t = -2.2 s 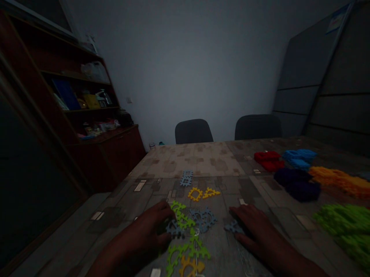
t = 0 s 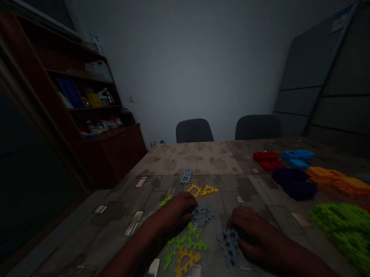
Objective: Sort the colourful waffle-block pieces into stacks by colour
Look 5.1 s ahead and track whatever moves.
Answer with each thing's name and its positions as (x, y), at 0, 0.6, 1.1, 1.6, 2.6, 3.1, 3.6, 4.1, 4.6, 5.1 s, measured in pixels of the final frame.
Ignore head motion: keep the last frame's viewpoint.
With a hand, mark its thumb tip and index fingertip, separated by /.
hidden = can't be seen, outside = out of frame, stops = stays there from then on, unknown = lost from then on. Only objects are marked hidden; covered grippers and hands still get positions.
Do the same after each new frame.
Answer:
grey triangular waffle piece: (231, 241) (229, 238) (235, 232) (234, 233) (235, 231) (234, 230) (235, 230) (235, 230) hidden hidden
grey triangular waffle piece: (197, 213) (192, 209) (224, 225) (229, 231) hidden hidden hidden hidden hidden hidden
grey triangular waffle piece: (205, 215) (205, 215) (205, 215) (205, 215) (205, 215) (205, 214) (204, 220) (220, 220) (233, 224) (235, 227)
left hand: (190, 218)/(197, 212) (186, 212)/(190, 205) (221, 235)/(218, 224) (225, 250)/(220, 238) (196, 224)/(211, 205) (203, 219)/(205, 213) (194, 224)/(204, 215) (214, 225)/(212, 216) (232, 239)/(226, 221) (234, 247)/(230, 224)
right hand: (247, 241)/(231, 234) (246, 244)/(236, 237) (250, 244)/(244, 234) (249, 244)/(243, 236) (250, 241)/(242, 231) (249, 237)/(241, 231) (248, 238)/(239, 227) (257, 240)/(246, 227) (250, 237)/(238, 221) (249, 236)/(241, 228)

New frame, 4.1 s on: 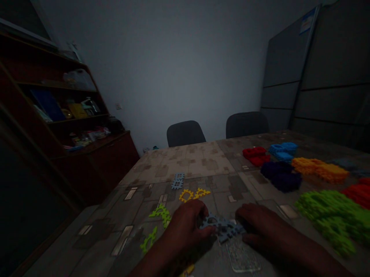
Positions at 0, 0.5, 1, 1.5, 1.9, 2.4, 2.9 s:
grey triangular waffle piece: (212, 224) (226, 226) (228, 228) (231, 232) (231, 231) (231, 236) (231, 242)
left hand: (207, 230)/(205, 220) (226, 241)/(219, 224) (228, 250)/(223, 226) (227, 258)/(224, 242) (226, 252)/(221, 234) (222, 229)/(223, 232) (222, 235)/(221, 235)
right hand: (251, 239)/(240, 227) (243, 236)/(231, 221) (243, 236)/(234, 228) (243, 234)/(236, 231) (245, 237)/(238, 232) (242, 238)/(235, 235) (242, 241)/(234, 238)

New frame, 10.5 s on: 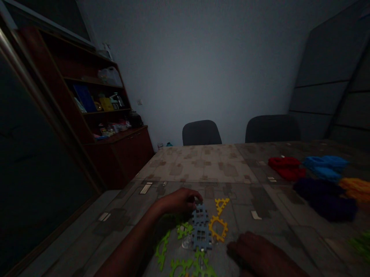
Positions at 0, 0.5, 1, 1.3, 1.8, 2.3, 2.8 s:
grey square waffle piece: (200, 214) (201, 214) (198, 205) (195, 210) (218, 214) (249, 269) (256, 271)
grey square waffle piece: (201, 236) (198, 234) (205, 236) (203, 237) (251, 239) (270, 246) (269, 244)
left hand: (194, 209)/(203, 206) (198, 214)/(203, 207) (193, 202)/(202, 198) (193, 206)/(199, 203) (217, 209)/(209, 202) (229, 270)/(254, 252) (243, 270)/(240, 241)

